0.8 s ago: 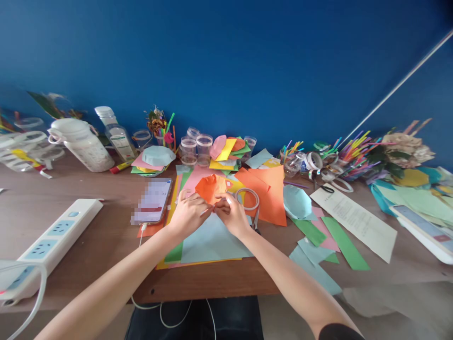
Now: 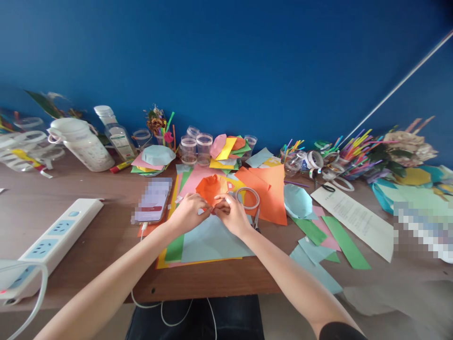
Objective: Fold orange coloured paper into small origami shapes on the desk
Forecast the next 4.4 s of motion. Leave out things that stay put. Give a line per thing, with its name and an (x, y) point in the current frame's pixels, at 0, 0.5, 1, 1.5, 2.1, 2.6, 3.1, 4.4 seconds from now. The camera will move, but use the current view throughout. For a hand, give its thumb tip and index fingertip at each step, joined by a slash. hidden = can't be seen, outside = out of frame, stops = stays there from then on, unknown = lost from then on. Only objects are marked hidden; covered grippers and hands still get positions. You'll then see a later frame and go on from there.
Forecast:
orange folded paper dish: (212, 190) (213, 191) (212, 191) (213, 192) (212, 190) (213, 190) (214, 193) (215, 199)
left hand: (213, 208)/(211, 214) (213, 209)/(211, 215) (211, 209)/(210, 214) (198, 199)/(195, 206) (213, 206)/(213, 201) (211, 204)/(211, 206) (209, 209)/(209, 211) (210, 208)/(213, 205)
right hand: (215, 210)/(215, 200) (215, 211)/(214, 201) (214, 211)/(213, 202) (219, 207)/(219, 197) (221, 201)/(224, 195) (224, 209)/(214, 200) (219, 210)/(213, 204) (217, 212)/(214, 204)

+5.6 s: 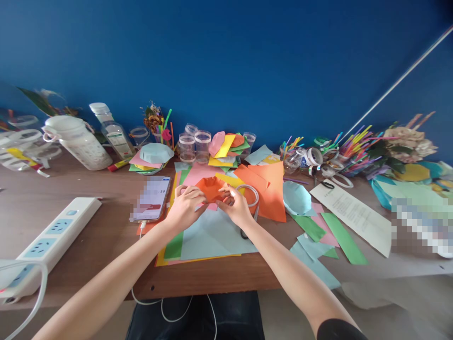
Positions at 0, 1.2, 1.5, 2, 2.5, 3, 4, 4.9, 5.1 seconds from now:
right hand: (218, 201)/(219, 192) (216, 205)/(215, 195) (215, 207)/(213, 198) (216, 208)/(213, 199) (215, 206)/(213, 198) (218, 206)/(214, 197) (219, 209)/(210, 199) stops

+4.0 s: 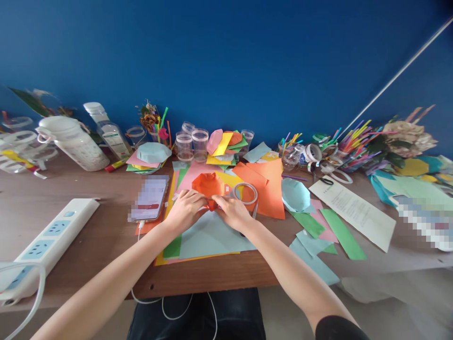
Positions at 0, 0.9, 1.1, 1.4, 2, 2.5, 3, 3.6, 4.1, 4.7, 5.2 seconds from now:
orange folded paper dish: (208, 188) (207, 188) (209, 191) (209, 193) (207, 196) (208, 198) (208, 198) (206, 193) (207, 189) stops
left hand: (209, 208)/(209, 206) (207, 204)/(205, 207) (206, 205)/(204, 209) (209, 206)/(204, 208) (202, 207)/(200, 210) (200, 205)/(201, 208) (200, 220)/(210, 208) (205, 218)/(211, 209) (206, 209)/(209, 206) (212, 203)/(211, 205) (211, 204)/(211, 206)
right hand: (217, 208)/(209, 197) (217, 207)/(210, 198) (215, 208)/(209, 199) (214, 208)/(210, 198) (211, 207)/(210, 198) (215, 205)/(211, 198) (215, 203)/(208, 198) (223, 195)/(219, 189) (227, 193)/(228, 185) (213, 204)/(214, 194) (213, 207)/(211, 198)

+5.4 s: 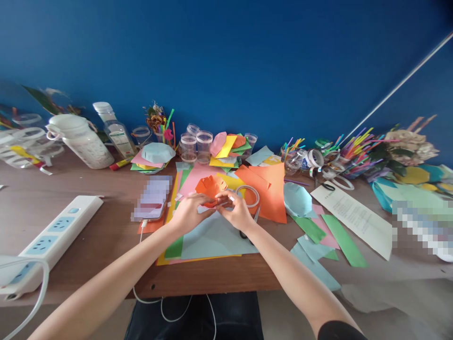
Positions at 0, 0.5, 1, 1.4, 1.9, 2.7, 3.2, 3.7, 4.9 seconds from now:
left hand: (215, 208)/(215, 205) (210, 203)/(213, 204) (214, 205)/(212, 207) (213, 206)/(212, 210) (210, 205)/(210, 209) (202, 199)/(205, 194) (211, 204)/(211, 204) (208, 200)/(209, 201) (210, 210)/(206, 214)
right hand: (216, 208)/(215, 199) (216, 203)/(219, 196) (216, 206)/(216, 197) (215, 208)/(213, 199) (215, 207)/(213, 199) (221, 199)/(222, 193) (217, 203)/(218, 196) (223, 202)/(219, 192) (217, 212)/(211, 204)

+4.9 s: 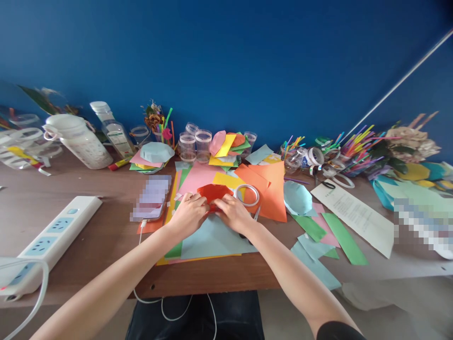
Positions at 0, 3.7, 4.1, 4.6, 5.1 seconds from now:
right hand: (216, 211)/(211, 203) (223, 201)/(218, 195) (237, 195)/(226, 182) (229, 199)/(222, 189) (221, 202)/(214, 196)

